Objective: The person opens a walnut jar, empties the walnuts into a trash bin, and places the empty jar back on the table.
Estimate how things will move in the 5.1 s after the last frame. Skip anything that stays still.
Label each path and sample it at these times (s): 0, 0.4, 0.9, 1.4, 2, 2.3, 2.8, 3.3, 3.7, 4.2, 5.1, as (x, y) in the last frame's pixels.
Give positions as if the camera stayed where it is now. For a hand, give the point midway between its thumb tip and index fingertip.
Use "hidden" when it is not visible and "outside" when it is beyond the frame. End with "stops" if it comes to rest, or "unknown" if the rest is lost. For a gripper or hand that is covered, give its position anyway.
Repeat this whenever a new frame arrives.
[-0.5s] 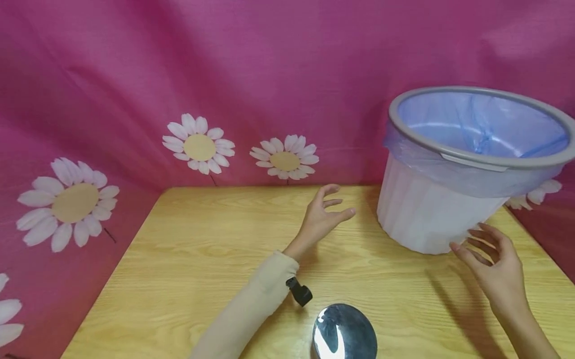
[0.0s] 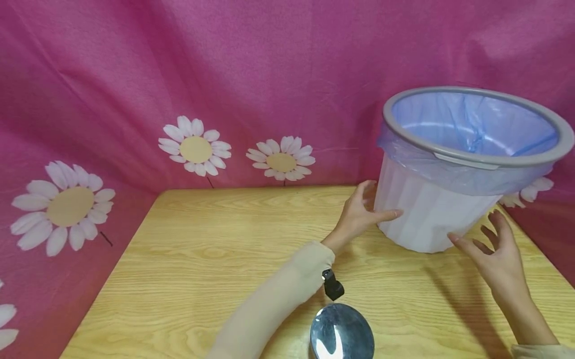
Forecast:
white trash bin with blue liner: (458, 168) (458, 168) (458, 169) (455, 169) (437, 169) (429, 170) (420, 170) (405, 169) (394, 170) (372, 168) (359, 170)
left hand: (386, 195) (394, 184) (399, 182) (396, 182) (383, 191) (376, 185) (370, 190) (357, 188) (347, 188) (327, 188) (318, 191)
right hand: (470, 220) (469, 213) (467, 208) (465, 210) (451, 209) (445, 208) (439, 209) (426, 207) (415, 205) (395, 203) (384, 201)

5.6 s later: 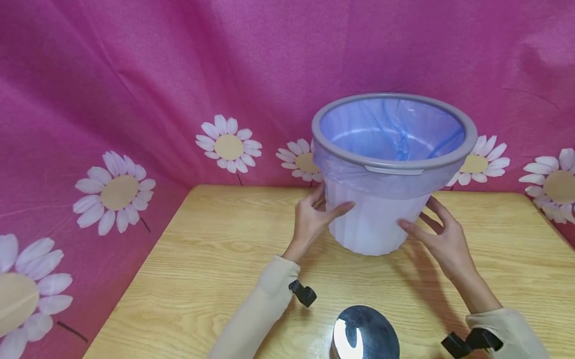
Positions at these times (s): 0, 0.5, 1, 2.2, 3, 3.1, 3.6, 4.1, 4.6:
white trash bin with blue liner: (386, 172) (378, 172) (370, 171) (363, 170) stops
clear jar with pink label: hidden hidden hidden hidden (363, 344) (363, 344) (363, 344) (365, 341) (366, 323)
round black jar lid: (366, 335) (366, 335) (366, 335) (366, 335) (366, 335) (366, 335) (366, 335) (367, 334) (367, 313)
left hand: (341, 191) (333, 191) (328, 190) (321, 190) (322, 261) (325, 273) (352, 315) (363, 323) (361, 303)
right hand: (413, 205) (406, 204) (397, 203) (393, 203) (402, 263) (404, 276) (388, 317) (369, 324) (371, 311)

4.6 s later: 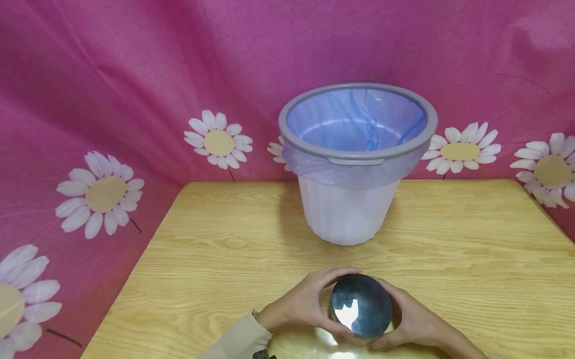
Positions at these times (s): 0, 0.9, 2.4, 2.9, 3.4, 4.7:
clear jar with pink label: (360, 315) (360, 300) (372, 274) (381, 271) (378, 268) (374, 276)
round black jar lid: (361, 305) (358, 292) (352, 255) (353, 254) (346, 258) (344, 265)
left hand: (356, 296) (360, 287) (349, 263) (355, 251) (357, 253) (359, 264)
right hand: (365, 303) (364, 289) (373, 254) unknown

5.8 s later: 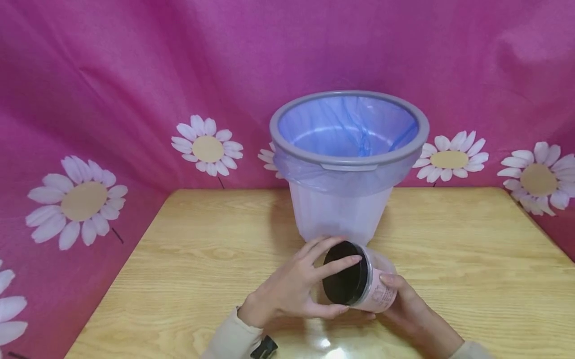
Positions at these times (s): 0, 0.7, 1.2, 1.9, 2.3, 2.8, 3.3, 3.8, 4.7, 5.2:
left hand: (354, 282) (350, 282) (351, 276) (353, 274) (354, 272) (352, 267) (352, 268) (354, 277) (355, 270) (356, 269)

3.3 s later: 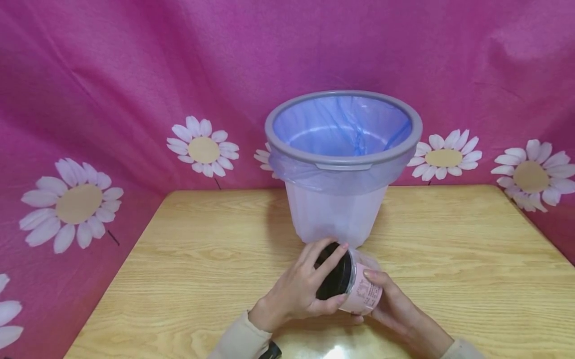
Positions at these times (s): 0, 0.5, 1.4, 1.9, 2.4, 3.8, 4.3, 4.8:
clear jar with pink label: (363, 285) (367, 288) (366, 283) (366, 284) (368, 286) (374, 282) (371, 286) (376, 283)
left hand: (348, 266) (350, 275) (351, 269) (352, 268) (353, 271) (348, 280) (347, 285) (353, 285)
right hand: (356, 265) (358, 267) (357, 263) (358, 265) (358, 267) (366, 261) (362, 265) (367, 264)

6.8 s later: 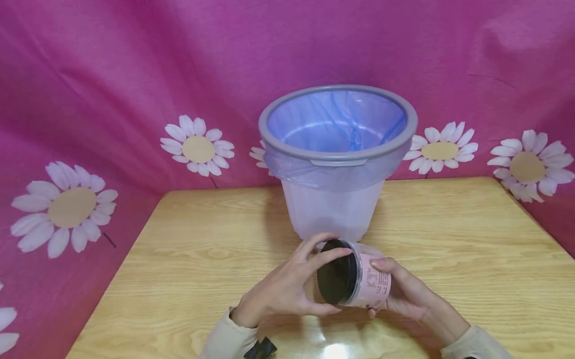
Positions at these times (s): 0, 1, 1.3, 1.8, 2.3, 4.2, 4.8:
clear jar with pink label: (373, 278) (368, 282) (366, 281) (367, 280) (366, 283) hidden (369, 292)
round black jar lid: (337, 272) (333, 275) (332, 275) (332, 275) (331, 277) (334, 282) (340, 288)
left hand: (346, 277) (347, 279) (342, 276) (342, 277) (344, 280) (348, 291) (356, 299)

